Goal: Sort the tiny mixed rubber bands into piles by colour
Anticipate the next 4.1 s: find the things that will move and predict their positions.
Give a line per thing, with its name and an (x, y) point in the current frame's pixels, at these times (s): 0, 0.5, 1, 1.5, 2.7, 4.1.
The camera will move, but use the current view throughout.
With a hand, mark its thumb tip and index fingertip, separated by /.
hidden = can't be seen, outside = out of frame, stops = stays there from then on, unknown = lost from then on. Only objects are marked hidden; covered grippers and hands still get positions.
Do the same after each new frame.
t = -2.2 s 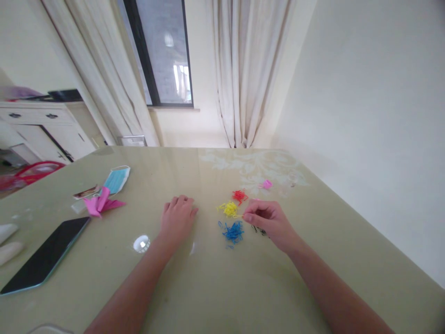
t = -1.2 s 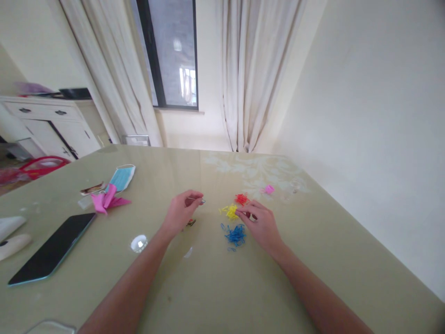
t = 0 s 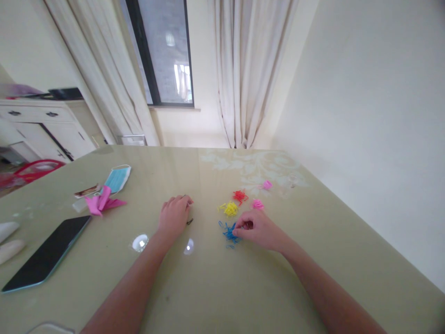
yellow rubber band: hidden (194, 195) (227, 218) (241, 213) hidden hidden
red rubber band: hidden hidden hidden hidden (215, 204) (240, 192)
left hand: (186, 205)/(190, 204) (193, 198)/(194, 196) (227, 219)/(224, 213) (196, 206)/(199, 205) (214, 205)/(214, 205) (192, 201)/(195, 202)
right hand: (233, 232)/(236, 235) (232, 226)/(238, 230) (227, 220)/(228, 220) (244, 213)/(246, 216) (218, 203)/(219, 204) (243, 191)/(242, 194)

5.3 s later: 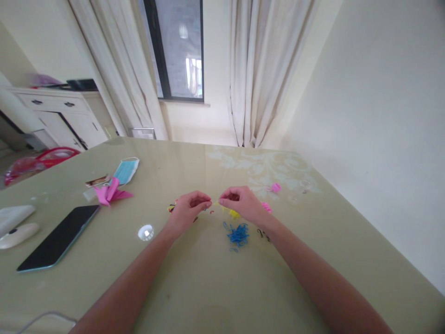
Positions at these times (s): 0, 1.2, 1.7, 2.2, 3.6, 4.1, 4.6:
yellow rubber band: (216, 203) (227, 207) hidden hidden hidden hidden hidden
red rubber band: (212, 212) (218, 211) (219, 205) (230, 205) hidden hidden hidden
blue rubber band: hidden hidden hidden hidden (221, 204) (236, 198) (235, 217)
left hand: (212, 203)/(210, 202) (217, 208)/(216, 212) (219, 204)/(217, 207) (199, 206)/(201, 206) (217, 200)/(217, 202) (199, 199)/(205, 194) (196, 197)/(202, 197)
right hand: (219, 201)/(220, 203) (229, 204)/(228, 206) (223, 206)/(224, 209) (235, 201)/(238, 208) (223, 203)/(224, 206) (242, 199)/(246, 204) (237, 215)/(240, 218)

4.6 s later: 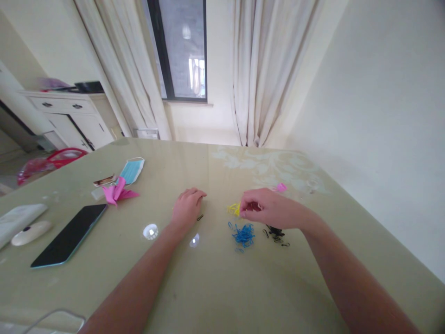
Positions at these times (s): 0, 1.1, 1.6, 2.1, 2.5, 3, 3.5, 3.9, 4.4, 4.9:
black rubber band: hidden (227, 203) (237, 222) (266, 225) hidden hidden hidden hidden hidden hidden
black rubber band: hidden hidden hidden (202, 190) (216, 196) (226, 206) (234, 203) (249, 206) (259, 216) hidden
black rubber band: hidden hidden hidden hidden hidden hidden hidden hidden (208, 204) (221, 210)
left hand: (200, 197)/(206, 197) (206, 199)/(207, 198) (199, 197)/(201, 198) (200, 191)/(204, 192) (216, 197)/(215, 196) (218, 202)/(218, 202) (200, 213)/(200, 216) (203, 203)/(203, 207) (206, 205)/(209, 207) (220, 212)/(220, 210)
right hand: (242, 215)/(245, 218) (230, 207)/(235, 208) (245, 220)/(248, 224) (275, 225)/(272, 228) (250, 210)/(250, 212) (230, 207)/(229, 212) (240, 204)/(239, 215) (258, 207)/(255, 216) (270, 216)/(268, 220) (248, 212)/(246, 213)

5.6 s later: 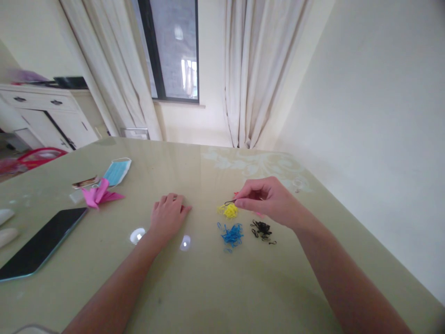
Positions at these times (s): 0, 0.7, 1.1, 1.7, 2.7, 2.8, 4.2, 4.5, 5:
black rubber band: (229, 202) (243, 210) (254, 225) hidden hidden hidden hidden hidden hidden
red rubber band: hidden hidden hidden hidden (216, 211) (217, 208) (251, 189) (243, 191) hidden
black rubber band: hidden hidden hidden hidden hidden hidden hidden (201, 203) (219, 208)
left hand: (189, 205)/(187, 203) (181, 197)/(183, 197) (184, 195)/(186, 197) (193, 192)/(190, 192) (216, 204)/(212, 202) (213, 202)/(211, 200) (197, 198)/(199, 200) (202, 200)/(204, 200) (217, 208)/(216, 207)
right hand: (234, 204)/(237, 206) (250, 212)/(250, 214) (262, 227)/(258, 227) (234, 211)/(236, 213) (219, 212)/(216, 212) (222, 209)/(220, 210) (253, 194)/(252, 196) (246, 191)/(245, 195) (224, 205)/(224, 206)

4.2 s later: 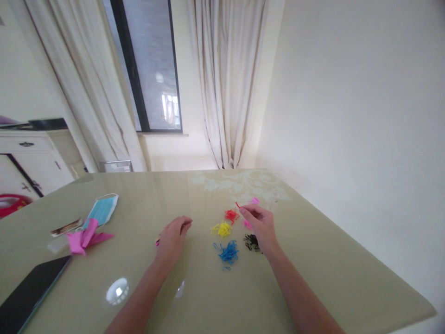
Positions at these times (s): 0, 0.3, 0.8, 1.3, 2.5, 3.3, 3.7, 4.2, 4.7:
black rubber band: hidden (195, 227) (212, 228) (214, 227) (238, 215) (243, 232) hidden hidden hidden
blue rubber band: hidden hidden hidden hidden hidden (208, 230) (214, 235) (213, 233) (223, 221)
left hand: (190, 223)/(192, 225) (195, 224)/(198, 224) (211, 228)/(209, 228) (209, 232)/(208, 226) (194, 228)/(198, 229) (206, 233)/(207, 231) (217, 237)/(215, 234) (207, 227)/(208, 227) (183, 232)/(185, 234)
right hand: (241, 210)/(240, 211) (234, 209)/(234, 212) (216, 224)/(217, 226) (219, 225)/(218, 228) (238, 212)/(238, 216) (239, 231)/(244, 234) (212, 233)/(214, 236) (216, 231)/(218, 235) (226, 220)/(226, 223)

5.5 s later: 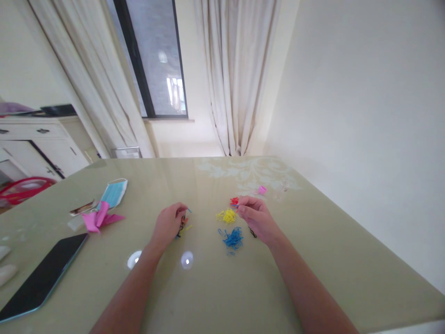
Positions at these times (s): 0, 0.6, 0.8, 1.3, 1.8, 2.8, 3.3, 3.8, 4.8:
blue rubber band: (236, 208) (233, 212) (229, 216) hidden hidden hidden hidden hidden hidden
blue rubber band: hidden hidden hidden (216, 216) (218, 218) (229, 213) (224, 212) (223, 219) (231, 227)
left hand: (182, 211)/(187, 211) (190, 213)/(192, 215) (190, 212)/(193, 213) (214, 216)/(214, 216) (218, 220)/(219, 220) (189, 212)/(190, 214) (198, 207)/(197, 208) (221, 221)/(221, 223) (190, 215)/(188, 218)
right hand: (237, 208)/(238, 208) (236, 210)/(237, 210) (231, 215)/(233, 217) (221, 220)/(222, 220) (220, 218)/(220, 219) (231, 213)/(232, 215) (227, 213)/(228, 216) (222, 215)/(224, 218) (232, 226)/(234, 230)

